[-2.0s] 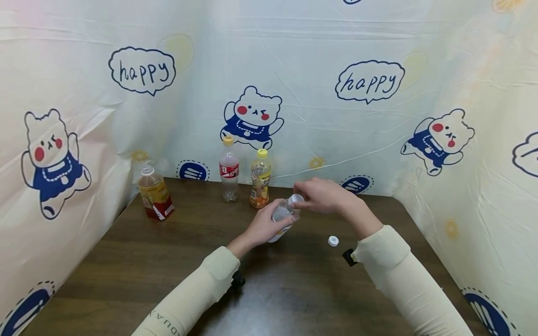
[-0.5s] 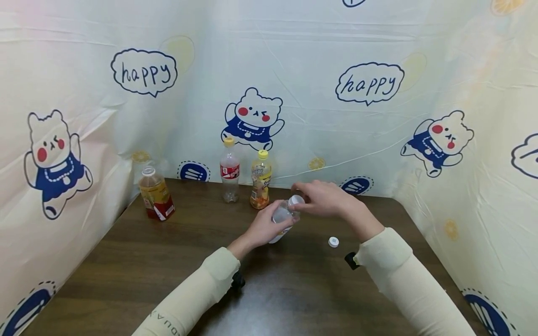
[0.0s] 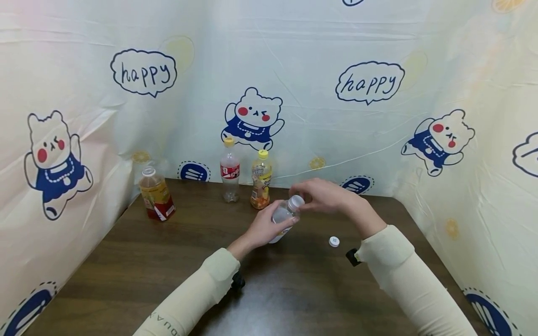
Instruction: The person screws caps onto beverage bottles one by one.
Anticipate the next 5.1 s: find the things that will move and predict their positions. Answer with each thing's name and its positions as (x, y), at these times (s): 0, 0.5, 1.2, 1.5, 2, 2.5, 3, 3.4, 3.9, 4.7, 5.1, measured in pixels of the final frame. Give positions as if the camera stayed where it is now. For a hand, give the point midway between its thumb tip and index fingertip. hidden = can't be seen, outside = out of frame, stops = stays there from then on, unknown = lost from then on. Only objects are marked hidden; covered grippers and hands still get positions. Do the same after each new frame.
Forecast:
clear bottle with white label: (282, 221) (283, 221) (282, 221) (282, 222) (281, 221) (264, 211) (241, 200) (230, 198) stops
wide white bottle cap: (297, 202) (297, 201) (297, 201) (297, 201) (295, 201) (271, 189) (242, 177) (227, 173) stops
left hand: (285, 210) (286, 210) (285, 210) (286, 210) (285, 211) (262, 196) (234, 185) (221, 180) (220, 179) (153, 178) (137, 181)
right hand: (285, 206) (286, 205) (284, 207) (285, 207) (287, 207) (294, 213) (311, 224) (320, 229) (324, 235) (321, 244) (320, 245)

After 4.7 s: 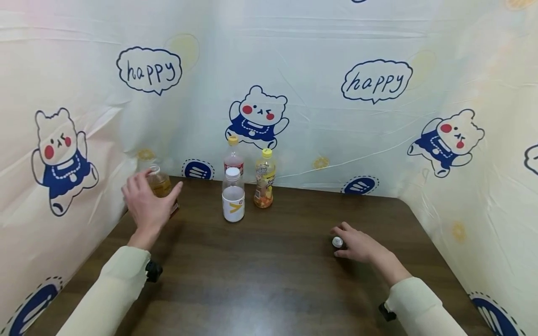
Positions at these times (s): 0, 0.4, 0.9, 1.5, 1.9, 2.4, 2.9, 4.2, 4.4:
tea bottle with amber and red label: (161, 189) (161, 189) (160, 193) (160, 193) (164, 193) (176, 199) (186, 202) (234, 218) (242, 219)
small white bottle cap: (337, 242) (337, 243) (338, 244) (338, 245) (337, 245) (336, 239) (331, 230) (322, 219) (321, 218)
left hand: (158, 176) (141, 178) (146, 175) (148, 177) (152, 175) (166, 181) (178, 183) (232, 201) (240, 204)
right hand: (325, 244) (324, 246) (325, 247) (326, 248) (325, 248) (324, 242) (319, 232) (308, 221) (307, 220)

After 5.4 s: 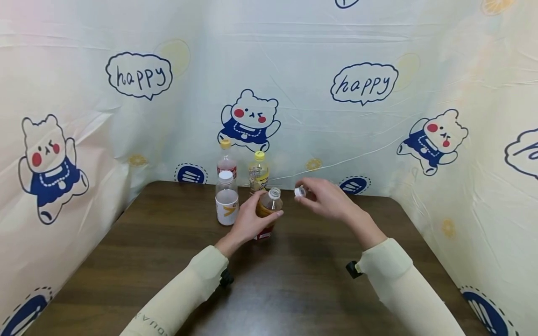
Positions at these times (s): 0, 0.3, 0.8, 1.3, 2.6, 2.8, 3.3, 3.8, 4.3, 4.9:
tea bottle with amber and red label: (267, 215) (273, 216) (279, 217) stops
left hand: (267, 202) (274, 204) (281, 207) (281, 205) (281, 205) (282, 206) stops

